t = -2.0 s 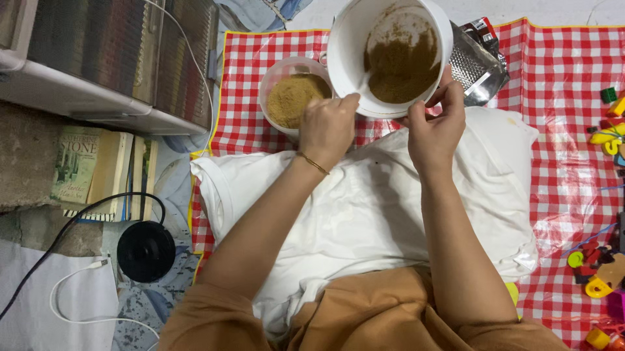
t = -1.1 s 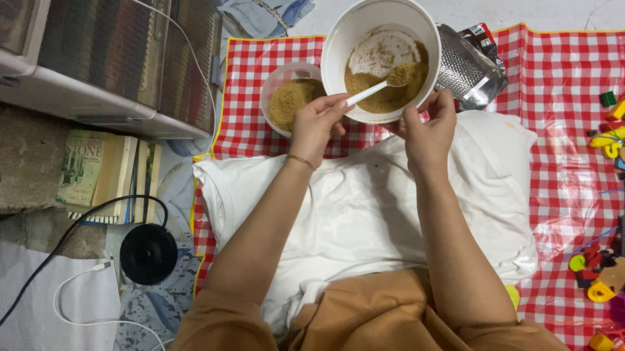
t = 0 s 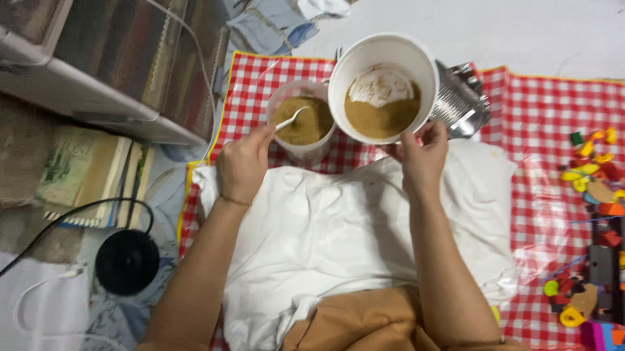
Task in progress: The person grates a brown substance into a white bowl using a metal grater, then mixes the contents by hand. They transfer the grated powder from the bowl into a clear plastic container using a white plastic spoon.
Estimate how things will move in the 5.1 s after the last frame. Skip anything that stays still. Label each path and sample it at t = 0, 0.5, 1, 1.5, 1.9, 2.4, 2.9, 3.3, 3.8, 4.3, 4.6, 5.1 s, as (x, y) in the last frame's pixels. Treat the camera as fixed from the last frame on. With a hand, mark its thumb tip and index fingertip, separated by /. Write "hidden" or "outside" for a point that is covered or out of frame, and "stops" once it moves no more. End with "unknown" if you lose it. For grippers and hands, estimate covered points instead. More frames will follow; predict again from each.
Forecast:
white plastic bowl: (383, 89) (381, 89) (369, 76) (340, 55) (334, 54) (336, 50) (329, 51) (331, 55) (334, 51) (332, 56) (323, 60) (317, 62)
white plastic spoon: (289, 120) (296, 107) (295, 95) (298, 88) (298, 57) (320, 99) (333, 85) (286, 100) (272, 120) (281, 122) (286, 74) (335, 77)
left hand: (268, 136)/(270, 126) (269, 134)/(278, 122) (270, 126)/(270, 113) (270, 110)/(268, 98) (289, 84)/(288, 71) (317, 106)/(316, 102) (306, 101)/(310, 97) (258, 117)/(262, 111) (246, 133)/(248, 125) (255, 147)/(258, 136) (269, 97)/(265, 81) (309, 93)/(320, 81)
right hand: (404, 128)/(417, 132) (402, 128)/(415, 133) (394, 115)/(403, 114) (370, 89)/(379, 86) (365, 89)/(374, 82) (361, 89)/(385, 51) (359, 91)/(374, 72) (362, 91)/(374, 90) (364, 89)/(375, 86) (361, 91)/(373, 93) (357, 95)/(368, 64) (358, 92)/(368, 93)

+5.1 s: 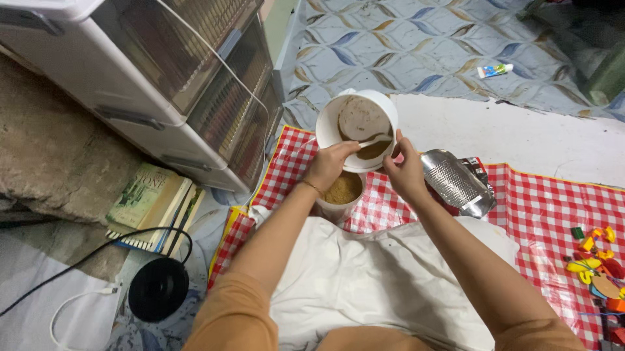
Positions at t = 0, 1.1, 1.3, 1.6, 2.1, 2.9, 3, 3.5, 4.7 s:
white plastic bowl: (356, 130) (349, 112) (346, 110) (347, 112) (348, 103) (349, 101) (347, 102) (341, 111) (343, 113)
white plastic spoon: (369, 142) (317, 120) (323, 123) (334, 127) (340, 119) (330, 125) (309, 126) (329, 143) (307, 146)
left hand: (347, 152)/(357, 144) (313, 143)/(312, 129) (324, 154)/(323, 143) (325, 155)/(328, 141) (332, 146)/(336, 129) (306, 151)/(316, 139) (298, 148)/(306, 133) (310, 169)/(316, 156) (293, 165)/(303, 154)
right hand: (386, 156)/(395, 158) (378, 152)/(396, 118) (373, 152)/(392, 119) (375, 153)/(393, 120) (380, 144)/(395, 111) (384, 139)/(397, 105) (383, 141)/(395, 107) (377, 151)/(391, 117) (379, 150)/(388, 118)

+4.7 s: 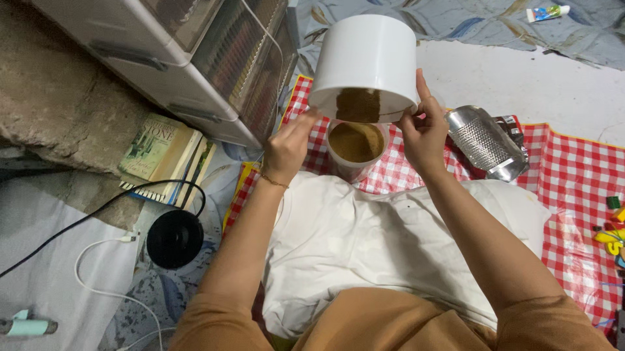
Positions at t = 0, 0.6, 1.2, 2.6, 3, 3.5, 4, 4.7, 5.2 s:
white plastic bowl: (364, 68) (359, 77) (364, 70) (368, 76) (363, 88) (365, 89) (363, 83) (443, 78) (455, 111)
white plastic spoon: (321, 105) (329, 114) (337, 108) (335, 121) (330, 129) (326, 131) (334, 139) (336, 138) (334, 144)
left hand: (305, 126)/(317, 115) (313, 137)/(320, 123) (319, 134)/(326, 118) (319, 145)/(327, 131) (317, 147)/(323, 135) (307, 148)/(312, 135) (310, 159)/(317, 147) (315, 143)/(318, 137) (304, 154)/(319, 142)
right hand: (401, 113)/(416, 75) (396, 120)/(414, 82) (398, 117)/(409, 99) (395, 126)/(408, 101) (391, 127)/(403, 137) (391, 129)/(403, 139) (389, 123)/(404, 136) (444, 124)/(456, 124) (451, 149)/(464, 152)

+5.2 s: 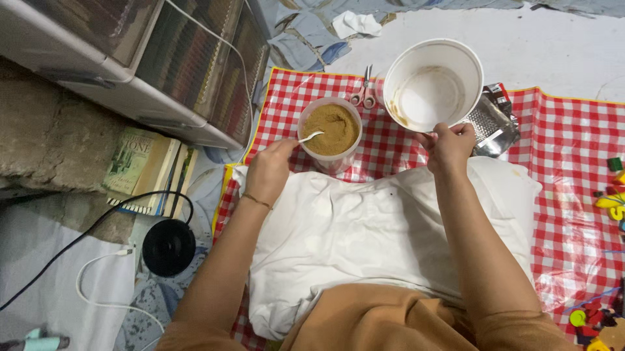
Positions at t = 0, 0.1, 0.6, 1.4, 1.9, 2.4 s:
white plastic bowl: (433, 86) (431, 89) (409, 113) stops
white plastic spoon: (310, 137) (310, 130) (325, 126) (384, 97) (329, 115) (318, 121)
left hand: (281, 151)/(294, 137) (281, 149)/(295, 135) (302, 126)/(312, 117) (370, 87)/(368, 79) (317, 101)/(316, 96) (309, 124)/(308, 126)
right hand: (438, 126)/(452, 127) (435, 128)/(449, 128) (421, 137)/(420, 136) (436, 129)/(434, 132) (381, 132)/(377, 137) (366, 129)/(369, 134)

